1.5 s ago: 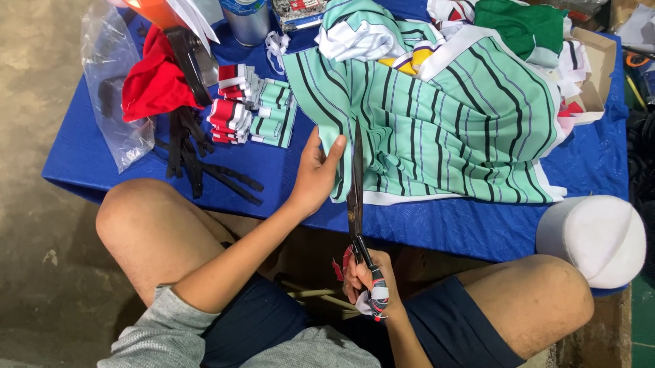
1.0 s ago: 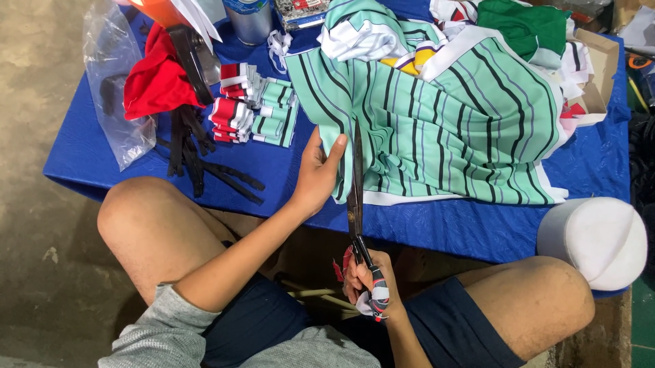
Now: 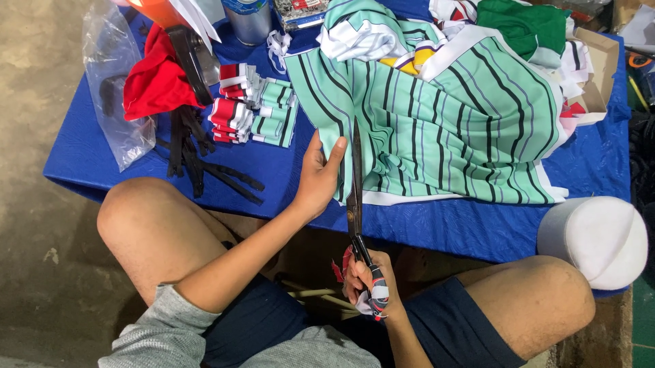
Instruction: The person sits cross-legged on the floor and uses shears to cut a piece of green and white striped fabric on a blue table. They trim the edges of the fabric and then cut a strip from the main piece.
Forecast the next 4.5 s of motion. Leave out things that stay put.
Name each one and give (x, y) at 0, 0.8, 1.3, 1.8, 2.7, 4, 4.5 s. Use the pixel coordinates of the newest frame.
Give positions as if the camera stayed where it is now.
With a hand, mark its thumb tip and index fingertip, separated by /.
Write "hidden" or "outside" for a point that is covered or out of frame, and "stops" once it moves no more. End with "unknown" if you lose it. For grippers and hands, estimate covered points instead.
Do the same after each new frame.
left hand: (342, 139)/(341, 119) (339, 140)/(343, 126) (332, 123)/(339, 119) (335, 132)/(324, 109) (337, 135)/(328, 113) (313, 114)/(320, 102) (329, 127)/(336, 109)

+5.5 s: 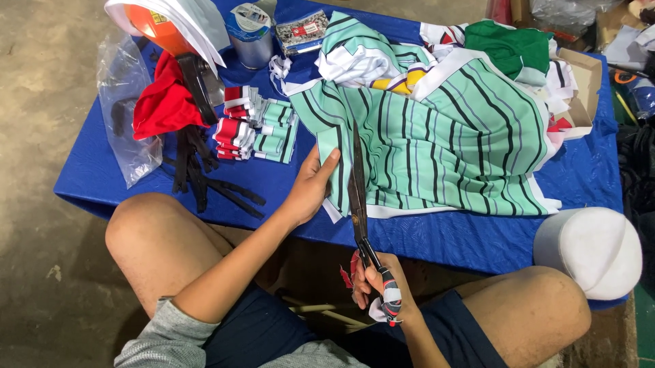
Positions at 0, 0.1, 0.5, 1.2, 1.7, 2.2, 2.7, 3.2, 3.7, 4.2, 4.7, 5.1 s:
left hand: (335, 152)/(340, 134) (336, 154)/(342, 137) (335, 153)/(340, 134) (318, 132)/(329, 146) (314, 134)/(318, 153) (312, 133)/(312, 155) (311, 132)/(318, 151) (313, 132)/(317, 152) (320, 137)/(309, 161) (334, 148)/(341, 145) (340, 155)/(340, 165) (341, 156)/(332, 171)
right hand: (362, 269)/(361, 281) (362, 270)/(361, 282) (360, 268)/(364, 282) (351, 272)/(361, 288) (354, 270)/(363, 287) (350, 269)/(364, 288) (349, 268)/(364, 288) (348, 267)/(365, 289) (355, 274)/(361, 287) (359, 273)/(360, 285) stops

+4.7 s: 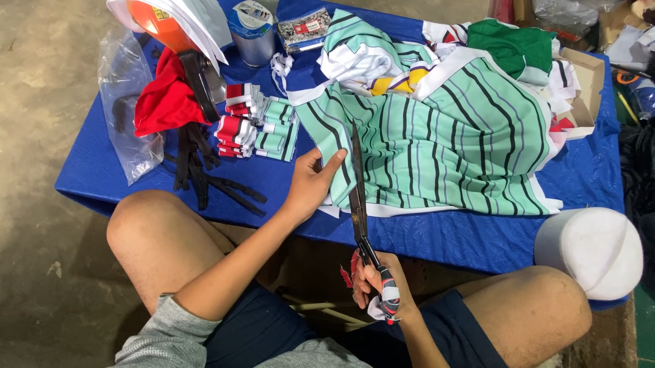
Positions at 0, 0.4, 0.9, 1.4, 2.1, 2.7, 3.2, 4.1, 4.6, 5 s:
left hand: (342, 153)/(341, 163) (343, 154)/(334, 170) (342, 153)/(340, 166) (341, 152)/(344, 156) (339, 151)/(343, 142) (347, 161)/(349, 149) (347, 162)/(349, 149) (347, 162)/(350, 151) (347, 162)/(349, 151) (336, 145)/(341, 138)

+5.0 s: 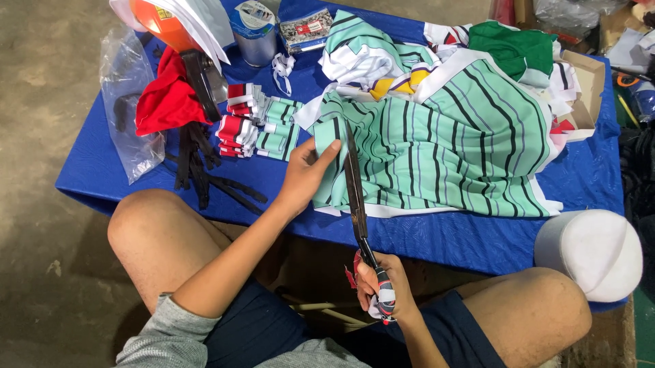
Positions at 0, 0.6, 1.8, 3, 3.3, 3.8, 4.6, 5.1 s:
left hand: (338, 145)/(343, 138) (346, 155)/(344, 167) (354, 165)/(356, 144) (336, 150)/(318, 178) (334, 151)/(316, 180) (333, 151)/(317, 178) (332, 150)/(323, 167) (326, 137)/(319, 129)

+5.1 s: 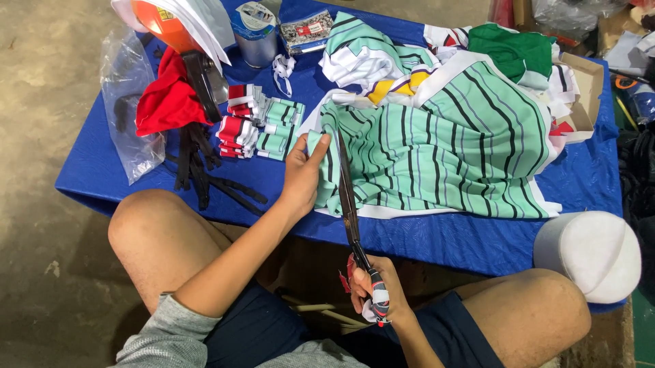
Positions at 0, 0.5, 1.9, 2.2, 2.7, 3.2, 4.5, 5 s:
left hand: (325, 138)/(319, 130) (329, 142)/(330, 139) (328, 148)/(333, 140) (328, 150)/(332, 139) (328, 150)/(332, 138) (328, 150)/(332, 139) (329, 151)/(328, 137) (327, 153)/(326, 138)

